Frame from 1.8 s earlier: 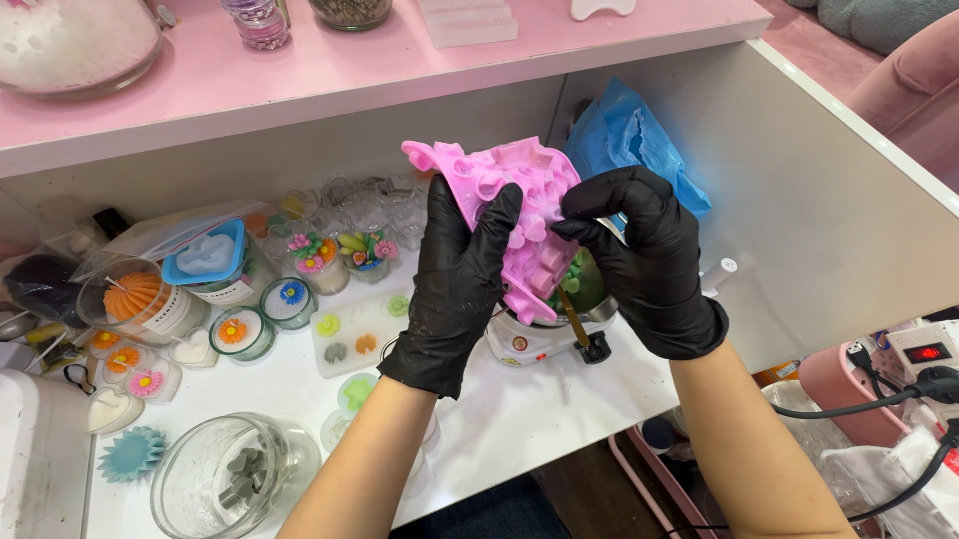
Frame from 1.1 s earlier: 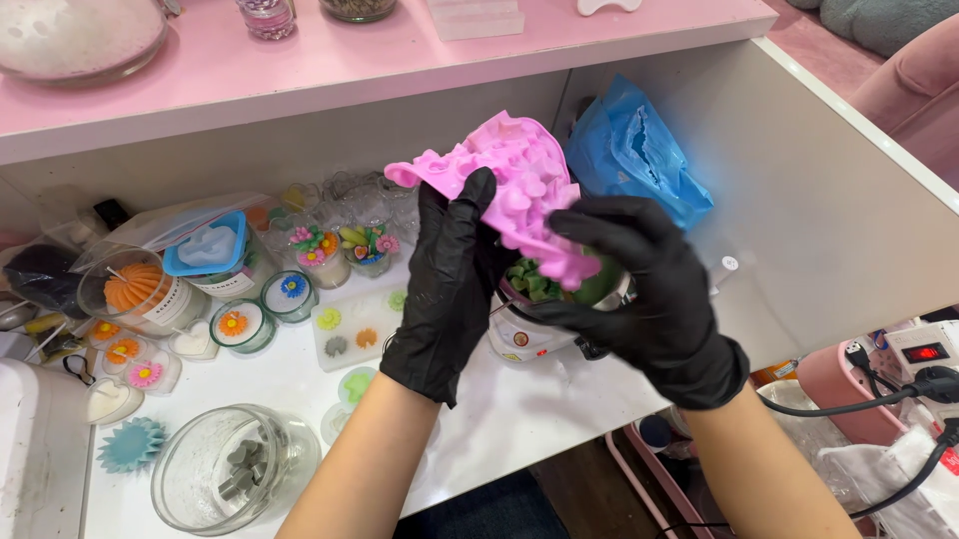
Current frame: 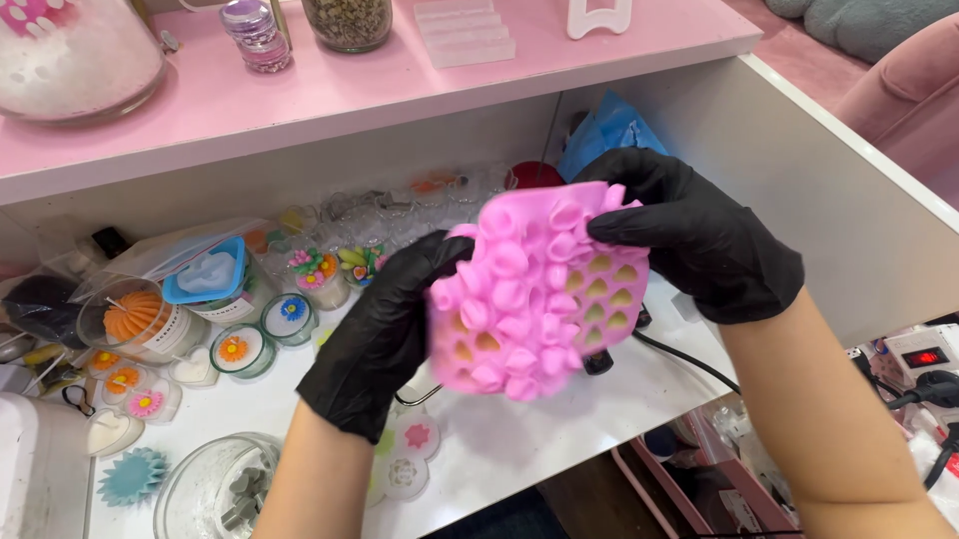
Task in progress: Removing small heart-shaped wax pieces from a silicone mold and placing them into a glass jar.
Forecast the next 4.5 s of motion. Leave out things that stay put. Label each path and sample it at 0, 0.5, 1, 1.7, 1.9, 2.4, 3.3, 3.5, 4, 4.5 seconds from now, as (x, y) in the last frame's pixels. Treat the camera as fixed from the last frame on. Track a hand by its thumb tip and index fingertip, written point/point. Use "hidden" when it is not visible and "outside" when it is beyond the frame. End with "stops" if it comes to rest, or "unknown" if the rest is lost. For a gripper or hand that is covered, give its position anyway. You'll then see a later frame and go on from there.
pink silicone heart mold: (536, 292) (486, 285) (500, 286) (504, 274) (495, 260) (505, 277) (507, 271) (507, 271) (511, 264) (488, 253)
left hand: (449, 246)/(482, 241) (405, 224)/(431, 219) (437, 215)/(443, 213) (423, 210)/(434, 209) (410, 205)/(419, 203) (425, 208)/(422, 212) (429, 203)/(428, 198) (431, 200)/(427, 197) (446, 192)/(439, 194) (400, 202)/(394, 200)
right hand: (597, 229)/(583, 196) (605, 297)/(575, 270) (571, 265)/(557, 231) (576, 253)/(562, 238) (593, 252)/(572, 236) (586, 236)/(586, 246) (602, 247)/(577, 230) (595, 242)/(587, 240) (563, 242)/(565, 221) (584, 243)/(559, 220)

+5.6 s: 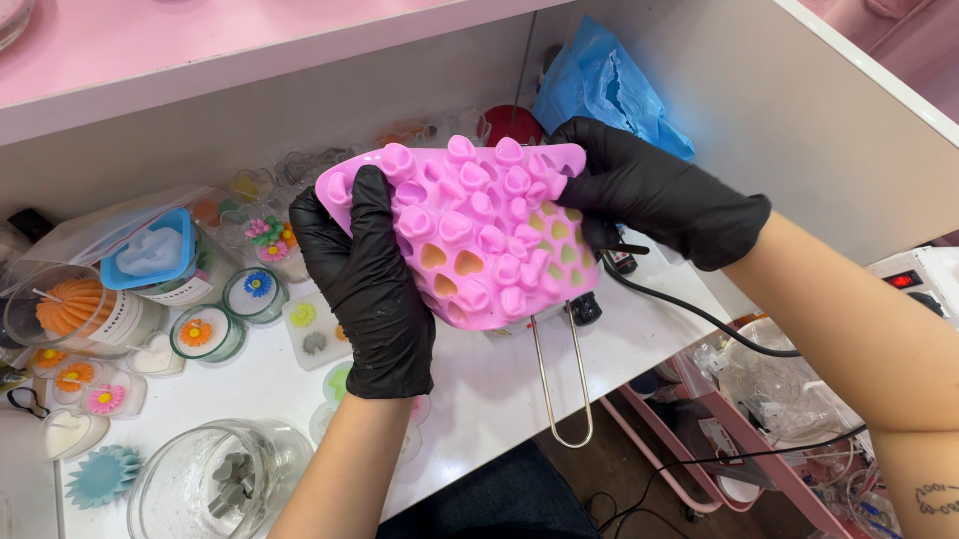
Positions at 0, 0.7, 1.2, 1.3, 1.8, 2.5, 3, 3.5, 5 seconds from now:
pink silicone heart mold: (477, 229) (476, 234) (480, 233) (484, 233) (512, 249) (516, 243) (529, 256) (529, 253) (532, 243)
left hand: (368, 178)/(353, 184) (362, 179)/(348, 186) (376, 179)/(361, 190) (372, 184)/(359, 195) (407, 184)/(390, 188) (414, 185)/(399, 191) (458, 176)/(431, 182) (436, 177)/(414, 181) (440, 177)/(418, 186)
right hand: (556, 197)/(545, 173) (556, 194)/(529, 191) (556, 188)/(543, 157) (564, 182)/(538, 167) (562, 215)/(555, 196) (580, 196)/(545, 169) (550, 224)/(555, 207) (556, 221)/(531, 209) (564, 221)/(538, 187)

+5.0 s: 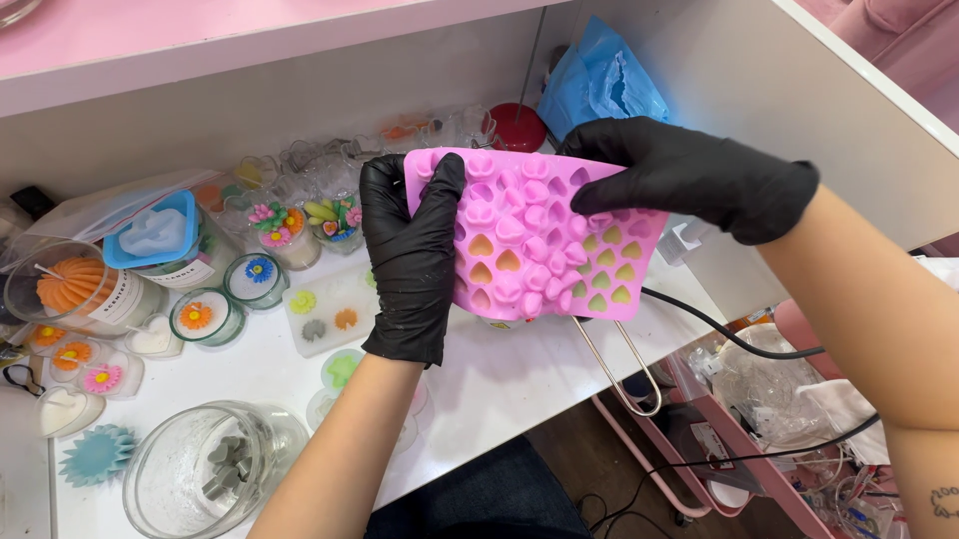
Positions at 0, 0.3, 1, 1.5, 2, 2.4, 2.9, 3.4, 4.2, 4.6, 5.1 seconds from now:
pink silicone heart mold: (542, 235) (537, 231) (542, 226) (550, 198) (542, 167) (534, 171) (540, 193) (555, 198) (573, 197) (578, 196) (520, 143)
left hand: (452, 166)/(429, 173) (441, 160)/(419, 166) (443, 151)/(421, 156) (485, 110)/(461, 112) (352, 167)/(464, 147) (523, 196)/(511, 154) (512, 190)/(492, 148) (511, 199)/(520, 177) (510, 196)/(521, 170) (508, 198)/(521, 163) (447, 127)/(455, 98)
right hand: (575, 214)/(549, 179) (585, 214)/(550, 170) (571, 228)/(547, 182) (577, 202)/(569, 164) (573, 154)/(548, 115) (553, 170)/(542, 119) (556, 204)/(551, 132) (578, 201)/(569, 146) (603, 200)/(590, 147) (601, 188)/(593, 143) (577, 390)/(619, 321)

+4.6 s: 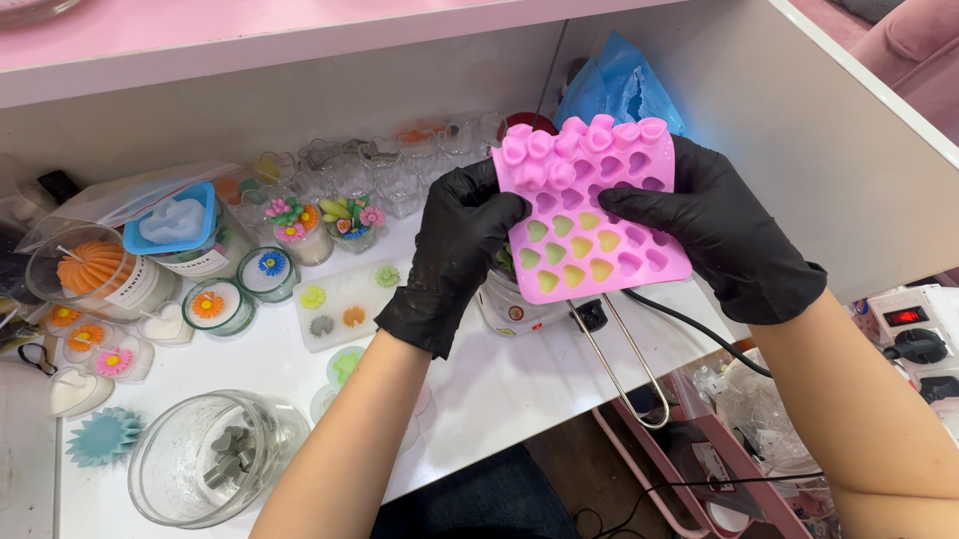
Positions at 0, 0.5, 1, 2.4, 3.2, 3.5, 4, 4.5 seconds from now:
pink silicone heart mold: (589, 207) (536, 152) (548, 161) (581, 215) (583, 228) (569, 213) (592, 224) (580, 225)
steel melting pot with wire handle: (548, 237) (548, 237) (560, 234) (559, 217) stops
left hand: (519, 205)/(535, 172) (466, 132)/(474, 105) (487, 133)/(498, 112) (555, 194)/(547, 159) (523, 174)/(532, 169) (527, 176)/(520, 157) (560, 208)/(552, 171) (517, 215)/(511, 186)
right hand: (612, 200)/(606, 156) (578, 398)/(623, 333) (623, 342)/(646, 302) (593, 210)/(589, 162) (637, 162)/(609, 152) (621, 159)/(578, 141) (617, 174)/(601, 152) (652, 186)/(612, 148)

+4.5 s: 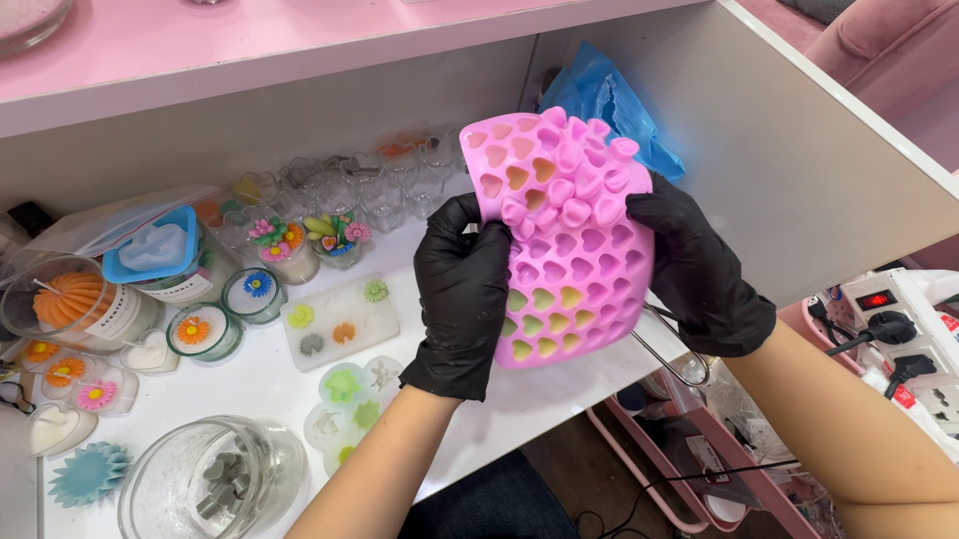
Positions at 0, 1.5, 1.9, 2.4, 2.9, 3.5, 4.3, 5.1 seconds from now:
pink silicone heart mold: (566, 240) (576, 247) (577, 241) (575, 254) (564, 233) (564, 233) (554, 253) (573, 261)
left hand: (504, 231)/(496, 203) (534, 249)/(520, 188) (533, 232)/(524, 183) (521, 226)/(511, 201) (522, 227)/(508, 171) (525, 242)/(524, 196) (544, 235)/(514, 180) (556, 245)/(532, 194)
right hand: (635, 200)/(594, 163) (591, 238)/(582, 204) (587, 232)/(585, 181) (580, 255)/(572, 215) (569, 237)/(573, 165) (553, 232)/(567, 154) (587, 227)/(574, 207) (563, 240)/(558, 190)

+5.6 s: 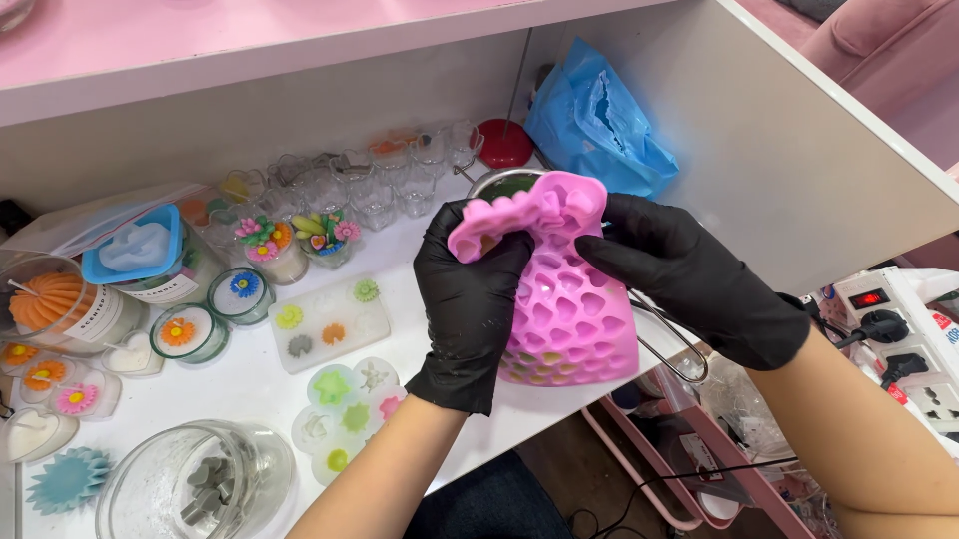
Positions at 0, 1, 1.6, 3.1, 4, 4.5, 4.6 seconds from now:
pink silicone heart mold: (557, 277) (564, 287) (560, 303) (535, 282) (502, 405) outside outside
left hand: (529, 237)/(506, 213) (544, 245)/(528, 205) (540, 254)/(523, 213) (477, 248)/(488, 226) (479, 452)/(465, 368) outside outside
right hand: (587, 251)/(561, 209) (563, 240)/(576, 217) (556, 235)/(554, 210) (590, 217)/(575, 193) (554, 303)/(547, 272) (451, 511)/(453, 459) (418, 470)/(416, 406)

